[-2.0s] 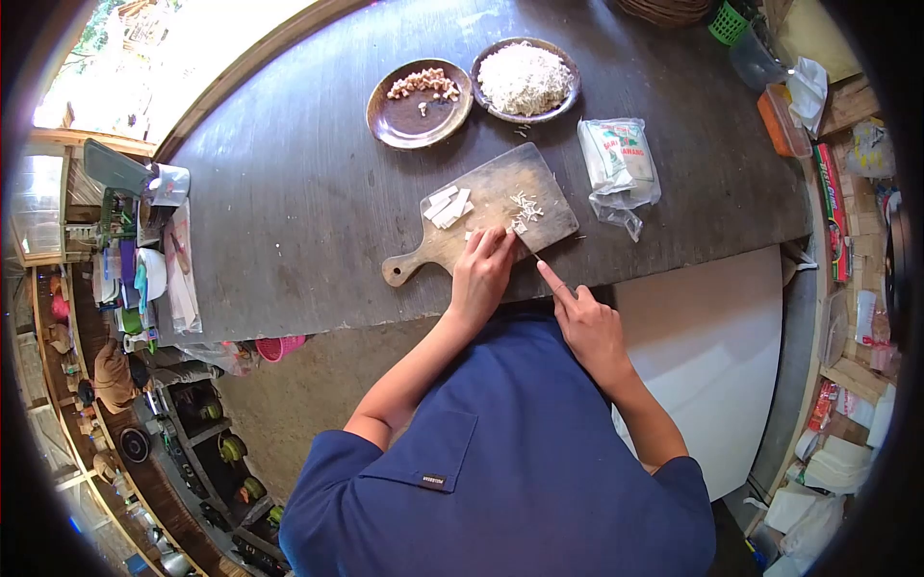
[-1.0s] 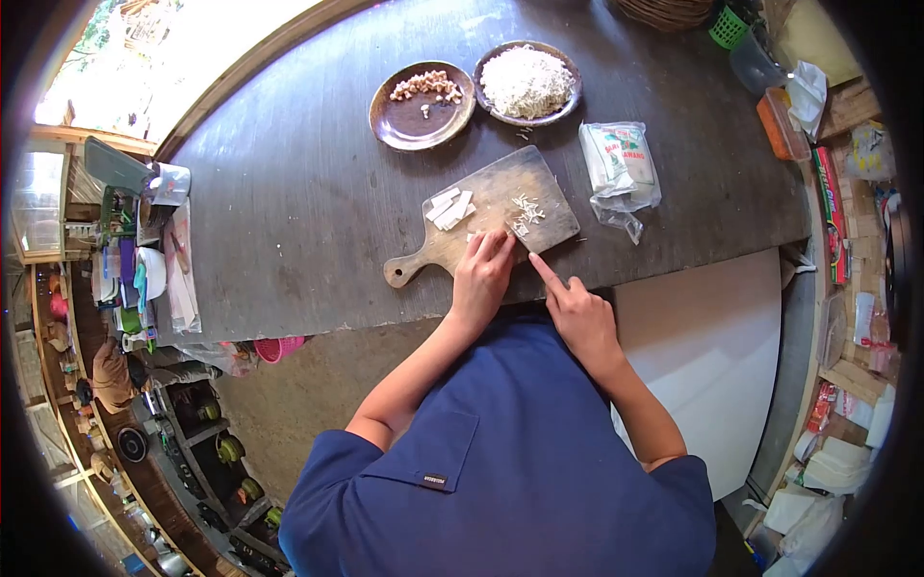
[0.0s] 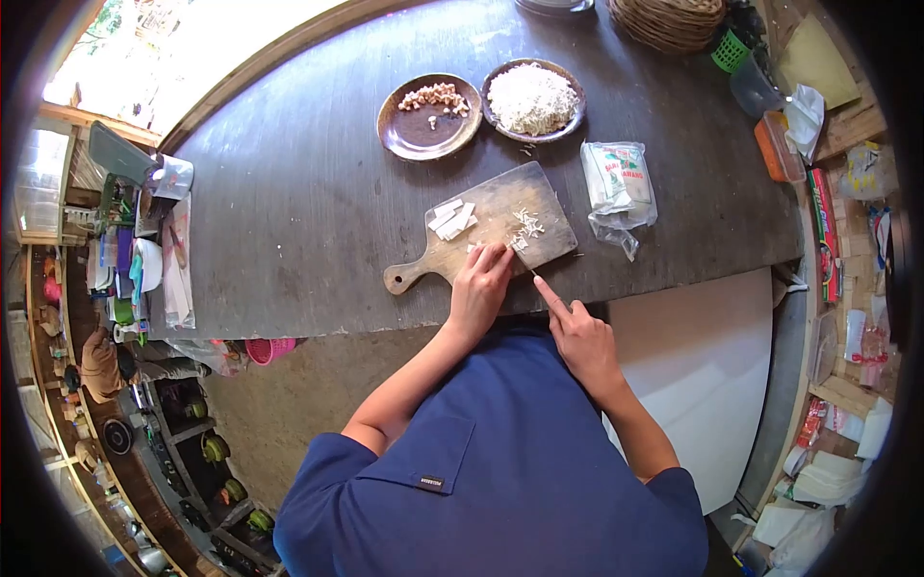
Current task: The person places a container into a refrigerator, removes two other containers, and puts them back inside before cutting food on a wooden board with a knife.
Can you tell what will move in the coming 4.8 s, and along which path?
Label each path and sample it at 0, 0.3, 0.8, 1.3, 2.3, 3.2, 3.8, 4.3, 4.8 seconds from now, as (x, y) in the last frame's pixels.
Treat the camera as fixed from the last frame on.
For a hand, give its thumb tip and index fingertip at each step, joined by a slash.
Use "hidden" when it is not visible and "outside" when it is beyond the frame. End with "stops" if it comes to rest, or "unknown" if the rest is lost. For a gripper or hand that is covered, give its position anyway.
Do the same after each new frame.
small kitchen knife: (527, 267) (521, 259) (526, 267) (525, 266) (520, 265) (515, 259) (512, 251) (523, 271) (525, 270)
right hand: (553, 317)/(538, 279) (545, 308)/(529, 271) (551, 312)/(537, 277) (551, 312)/(537, 277) (542, 314)/(530, 277) (535, 306)/(525, 270) (534, 302)/(522, 266) (543, 320)/(531, 283) (547, 316)/(534, 282)

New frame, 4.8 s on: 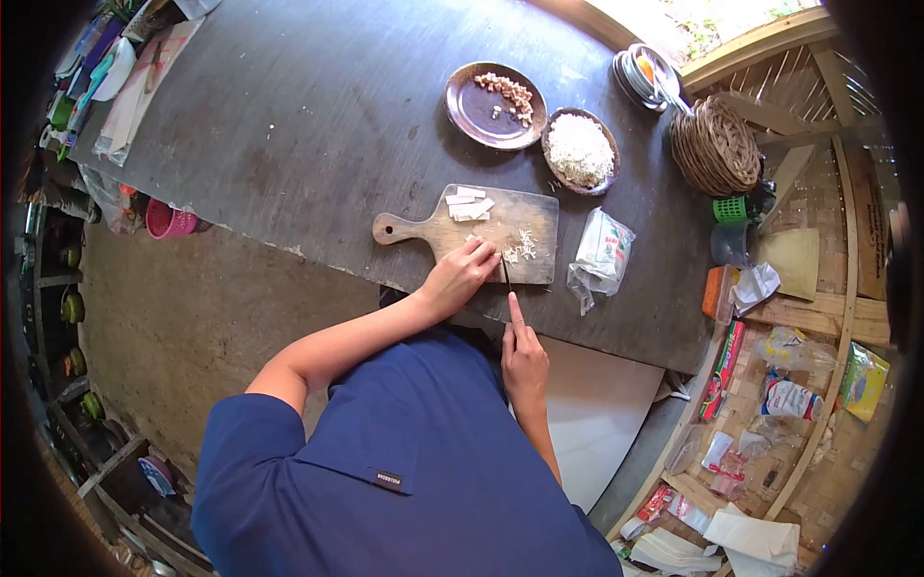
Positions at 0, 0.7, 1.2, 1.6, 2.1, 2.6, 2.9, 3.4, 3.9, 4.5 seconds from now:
small kitchen knife: (508, 281) (506, 278) (504, 280) (504, 277) (504, 278) (503, 273) (500, 267) (500, 270) (498, 271) (498, 261)
right hand: (507, 328)/(513, 296) (502, 323)/(512, 289) (501, 325)/(510, 291) (502, 326)/(509, 294) (502, 327)/(510, 293) (499, 322)/(509, 287) (496, 314)/(506, 280) (497, 317)/(505, 283) (496, 318)/(504, 283) (496, 309)/(505, 276)

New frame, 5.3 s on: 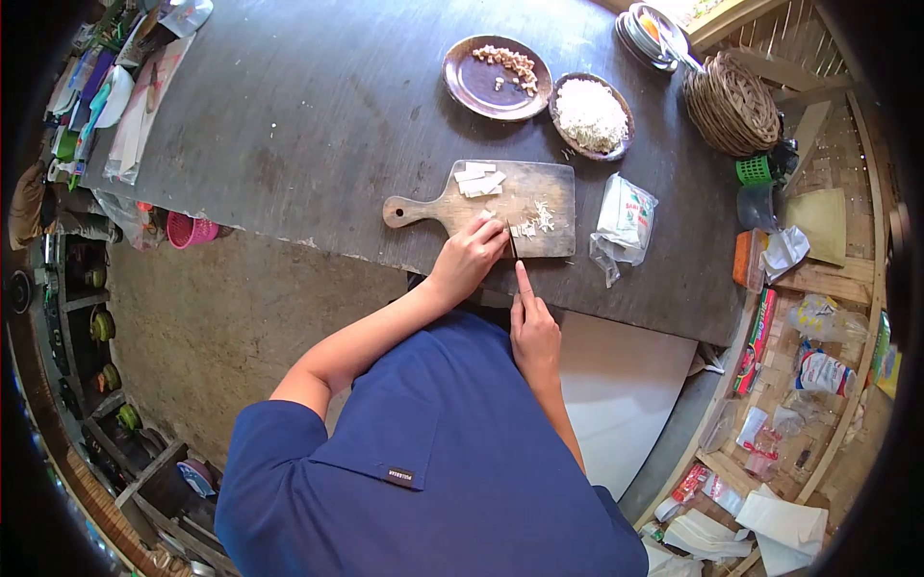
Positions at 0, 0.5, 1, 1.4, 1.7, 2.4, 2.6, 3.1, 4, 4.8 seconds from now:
left hand: (501, 250)/(504, 234) (501, 248)/(504, 235) (499, 248)/(504, 237) (499, 248)/(503, 236) (499, 249)/(503, 237) (498, 248)/(501, 237) (497, 249)/(501, 238) (495, 248)/(501, 236) (497, 248)/(499, 237) (477, 232)/(473, 222)

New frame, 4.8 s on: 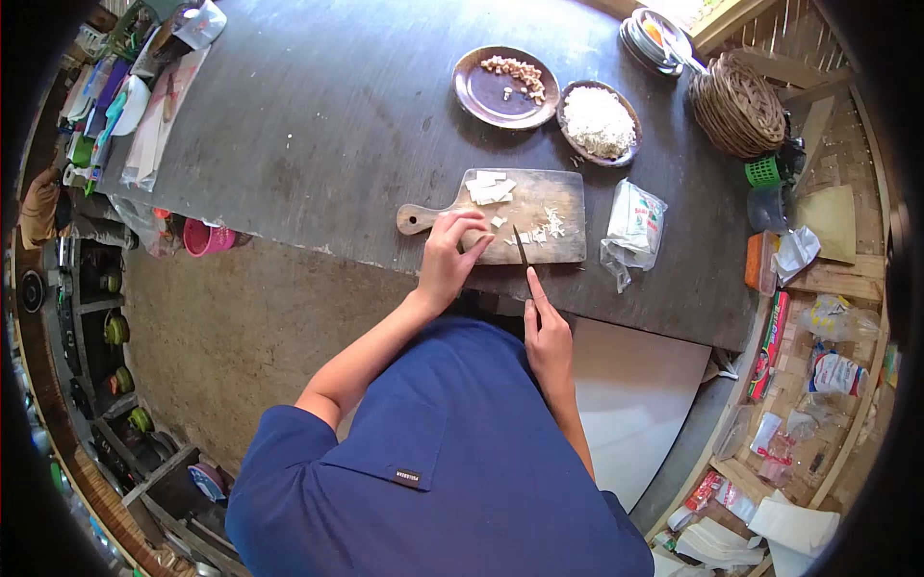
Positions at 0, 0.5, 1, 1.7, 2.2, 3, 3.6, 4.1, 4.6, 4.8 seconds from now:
small kitchen knife: (523, 255) (514, 255) (555, 250) (544, 253) (548, 257) (548, 264) (546, 263) (546, 262) stops
left hand: (488, 239)/(484, 229) (492, 226)/(488, 217) (528, 239)/(528, 228) (517, 251)/(530, 240) (527, 256)/(540, 242) stops
right hand: (529, 303)/(533, 268) (522, 306)/(526, 270) (555, 294)/(562, 264) (544, 298)/(550, 265) (547, 302)/(554, 271) (550, 314)/(555, 279) (546, 312)/(555, 276) (545, 311)/(553, 276) (541, 305)/(549, 270) (538, 306)/(545, 270)

